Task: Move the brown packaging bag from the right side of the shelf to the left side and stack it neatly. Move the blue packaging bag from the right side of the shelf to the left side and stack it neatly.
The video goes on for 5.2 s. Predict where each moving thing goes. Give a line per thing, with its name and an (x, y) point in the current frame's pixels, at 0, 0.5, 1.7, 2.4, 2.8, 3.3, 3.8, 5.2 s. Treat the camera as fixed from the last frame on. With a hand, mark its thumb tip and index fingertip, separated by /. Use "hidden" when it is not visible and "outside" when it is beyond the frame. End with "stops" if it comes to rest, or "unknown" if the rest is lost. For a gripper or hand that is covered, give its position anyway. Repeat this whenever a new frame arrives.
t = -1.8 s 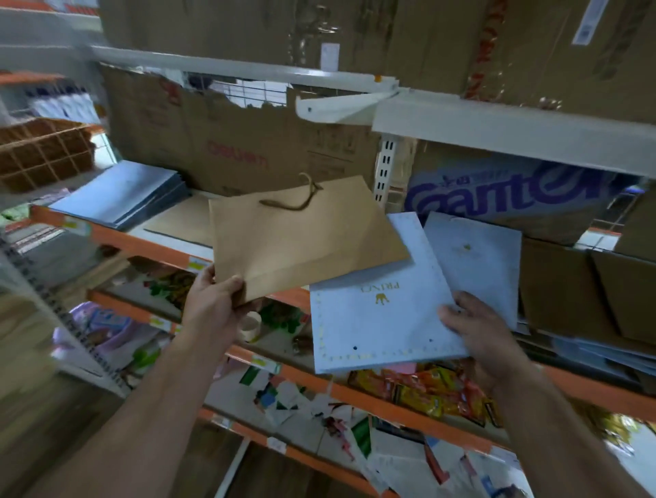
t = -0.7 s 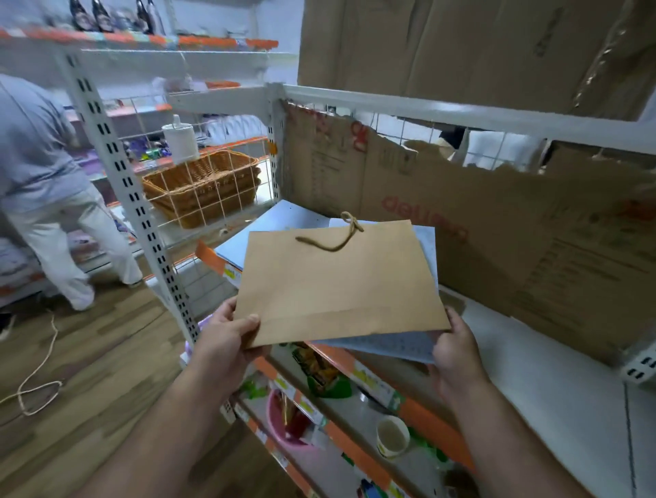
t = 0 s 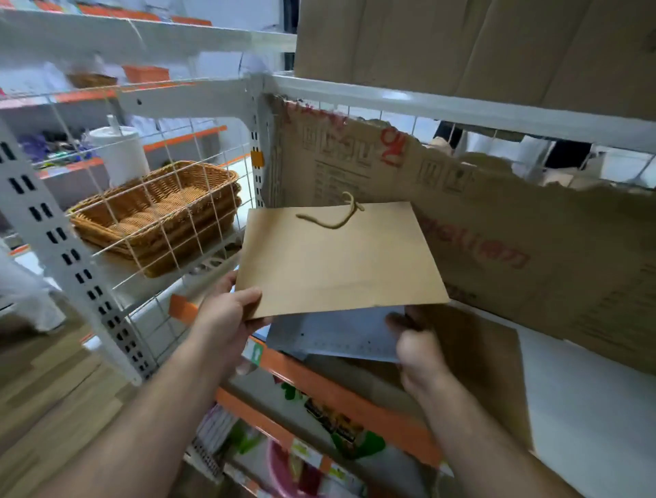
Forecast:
brown paper bag with rope handle: (338, 259) (319, 257) (310, 227) (415, 284) (449, 340) (427, 343) (443, 343) (443, 343)
light blue Prince paper bag: (338, 331) (277, 296) (277, 296) (277, 296) (277, 296) (277, 296) (282, 279) (276, 270)
left hand: (259, 293)/(257, 271) (226, 264)/(229, 248) (213, 238)/(216, 218) (313, 283)/(316, 265) (385, 340)/(379, 320) (396, 342)/(379, 326) (338, 311)/(327, 292) (368, 321)/(367, 303)
right hand: (386, 324)/(393, 310) (323, 325)/(327, 326) (357, 260)/(357, 243) (476, 359)/(485, 338) (554, 423)/(554, 405) (519, 406)/(520, 412) (418, 366)/(416, 364) (374, 337)/(391, 316)

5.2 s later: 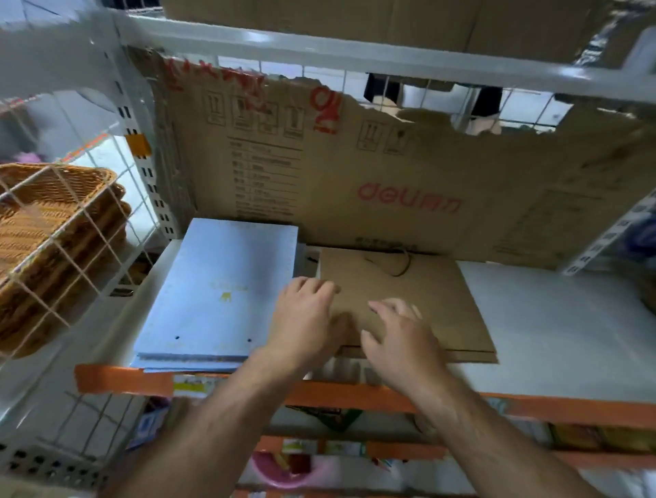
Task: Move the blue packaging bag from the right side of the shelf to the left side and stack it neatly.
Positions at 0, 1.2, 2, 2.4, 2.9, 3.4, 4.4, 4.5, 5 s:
left hand: (352, 311)/(339, 290) outside outside outside outside outside outside outside outside
right hand: (362, 324)/(367, 295) outside outside outside outside outside outside outside outside

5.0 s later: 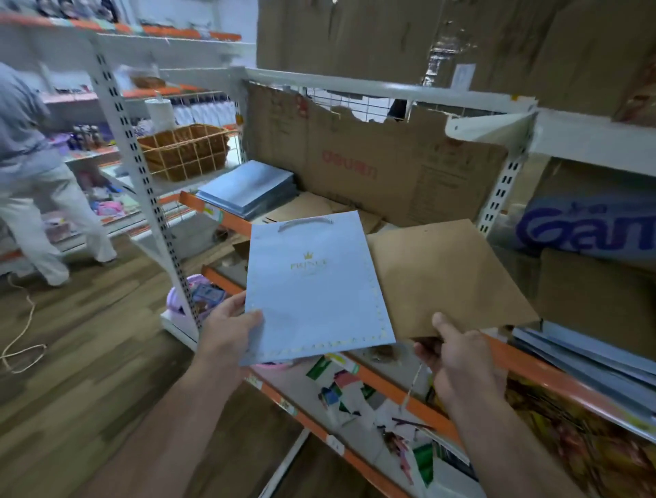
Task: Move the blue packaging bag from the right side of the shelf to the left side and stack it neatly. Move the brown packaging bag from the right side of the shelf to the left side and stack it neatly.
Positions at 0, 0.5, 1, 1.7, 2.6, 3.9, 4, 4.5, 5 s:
light blue Prince paper bag: (314, 285) (272, 229) (264, 199) (254, 184) (251, 184) (252, 184) (252, 184) (252, 184) hidden
brown paper bag: (446, 279) (366, 224) (347, 205) (307, 205) (328, 213) (324, 222) stops
left hand: (262, 312)/(259, 295) (231, 244)/(228, 233) (228, 208)/(227, 198) (219, 175)/(224, 172) (238, 175)/(239, 168) (260, 218)/(274, 202) (259, 228)/(277, 211) (280, 268)/(307, 247) (394, 350)/(421, 318)
right hand: (433, 316)/(431, 313) (354, 244)/(352, 243) (332, 219)/(332, 218) (290, 209)/(291, 208) (310, 216)/(317, 221) (271, 229)/(276, 229) (266, 239)/(283, 238) (287, 290)/(320, 284) (416, 378)/(456, 371)

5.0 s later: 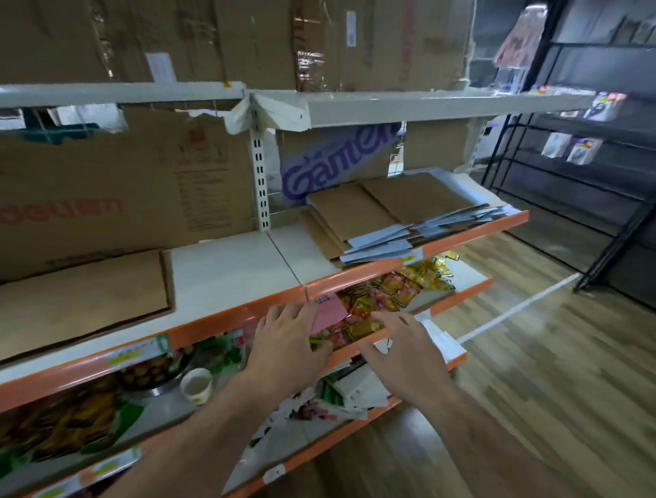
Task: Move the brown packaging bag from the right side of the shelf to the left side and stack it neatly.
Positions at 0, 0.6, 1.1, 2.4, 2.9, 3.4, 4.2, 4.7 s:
brown paper bag: (415, 197) (415, 197) (415, 197) (415, 201) (417, 196) (394, 199) (298, 283) (175, 307)
light blue Prince paper bag: (466, 187) (466, 187) (466, 187) (466, 187) (463, 177) (443, 174) (336, 223) (218, 230)
left hand: (331, 336)/(320, 297) (407, 256)/(399, 237) (423, 219)/(416, 201) (407, 206)/(401, 199) (406, 205)/(401, 196) (386, 225)/(373, 214) (263, 357)/(244, 343) (116, 405)/(94, 391)
right hand: (363, 336)/(370, 308) (432, 263)/(438, 251) (448, 215)/(449, 207) (469, 192)/(473, 190) (475, 187)/(472, 187) (458, 185)/(456, 181) (356, 244)/(352, 246) (251, 255)/(247, 255)

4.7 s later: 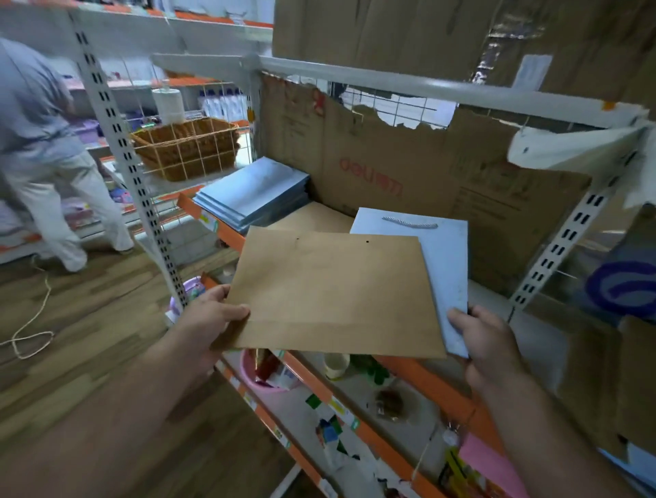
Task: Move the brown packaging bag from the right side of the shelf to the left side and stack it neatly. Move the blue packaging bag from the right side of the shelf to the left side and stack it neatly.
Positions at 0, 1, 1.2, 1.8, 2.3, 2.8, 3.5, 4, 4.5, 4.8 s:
brown paper bag: (333, 292) (330, 219) (319, 217) (326, 227) (325, 226) (310, 218) stops
light blue Prince paper bag: (436, 262) (433, 261) (435, 269) (419, 281) (390, 270) (358, 249) (276, 179) (268, 192) stops
left hand: (248, 314)/(251, 294) (274, 220)/(281, 211) (269, 218)/(278, 209) (285, 221)/(292, 215) (294, 215)/(297, 201) (291, 204)/(291, 202) (217, 162)/(226, 157) (215, 173)/(225, 162) (230, 193)/(243, 193) (257, 217)/(276, 202)
right hand: (445, 313)/(439, 309) (441, 291)/(436, 281) (435, 311)/(431, 300) (416, 318)/(416, 310) (397, 294)/(391, 287) (365, 264)/(360, 257) (262, 187)/(257, 182) (254, 195)/(249, 195) (251, 200)/(261, 203) (266, 231)/(292, 222)

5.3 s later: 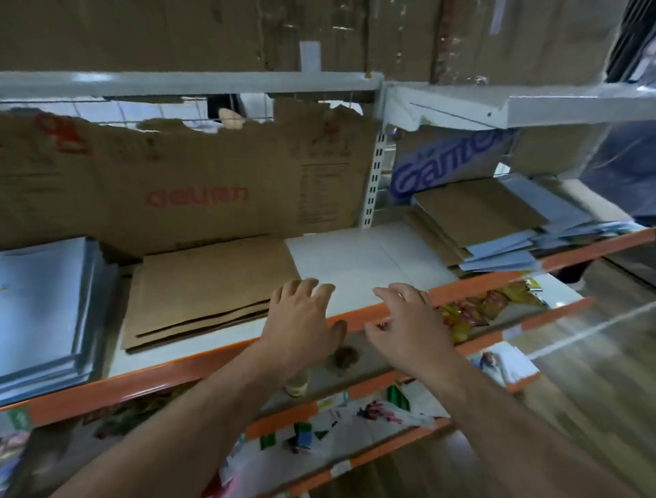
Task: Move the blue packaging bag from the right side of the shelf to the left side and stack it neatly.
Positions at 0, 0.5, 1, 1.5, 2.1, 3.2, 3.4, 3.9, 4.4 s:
brown paper bag with rope handle: (477, 211) (477, 211) (477, 211) (477, 211) (470, 211) (488, 208) (490, 211) (487, 207) (478, 209)
light blue Prince paper bag: (543, 201) (543, 201) (543, 201) (543, 201) (543, 201) (543, 201) (545, 200) (545, 197) (546, 182)
left hand: (347, 317)/(335, 279) (470, 295)/(459, 264) (489, 241)/(479, 230) (512, 230)/(499, 218) (530, 229)/(499, 217) (520, 209)/(510, 212) (526, 213)/(515, 211) (533, 220)/(528, 216) (531, 226)/(533, 221)
right hand: (366, 318)/(373, 286) (485, 303)/(491, 279) (504, 245)/(511, 231) (524, 228)/(529, 218) (538, 207)/(537, 206) (560, 204)/(560, 208) (567, 208)/(569, 204) (576, 204)/(569, 207) (581, 192)/(583, 192)

